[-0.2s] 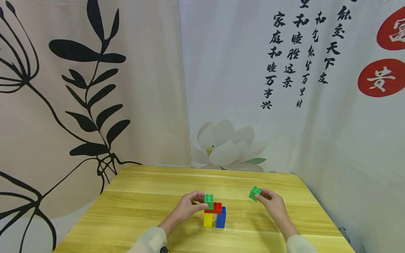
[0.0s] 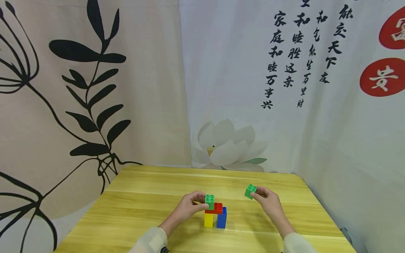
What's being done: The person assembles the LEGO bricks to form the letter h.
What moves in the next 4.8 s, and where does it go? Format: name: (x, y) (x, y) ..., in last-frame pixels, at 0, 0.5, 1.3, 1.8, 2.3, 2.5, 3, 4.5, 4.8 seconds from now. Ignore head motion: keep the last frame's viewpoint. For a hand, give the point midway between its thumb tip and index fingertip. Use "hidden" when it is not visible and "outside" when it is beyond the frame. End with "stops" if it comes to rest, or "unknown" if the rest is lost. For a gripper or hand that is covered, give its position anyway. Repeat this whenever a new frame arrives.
green square LEGO brick: (251, 191) (241, 186) (227, 183) (220, 184) (215, 185) (214, 185) (212, 188) (210, 194) (210, 194)
right hand: (249, 190) (239, 184) (225, 181) (218, 181) (213, 182) (212, 183) (209, 186) (207, 193) (207, 193)

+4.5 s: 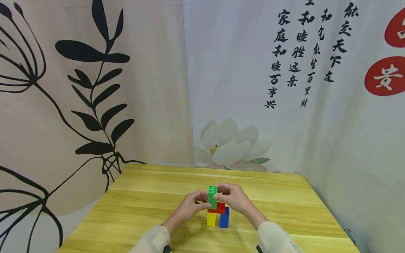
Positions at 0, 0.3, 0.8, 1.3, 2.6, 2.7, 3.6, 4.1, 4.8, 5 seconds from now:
green square LEGO brick: (213, 193) (213, 193) (213, 192) (213, 193) (213, 193) (213, 193) (213, 193) (213, 188) (213, 184) (212, 183)
right hand: (210, 192) (210, 192) (210, 192) (210, 193) (224, 197) (225, 198) (223, 211) stops

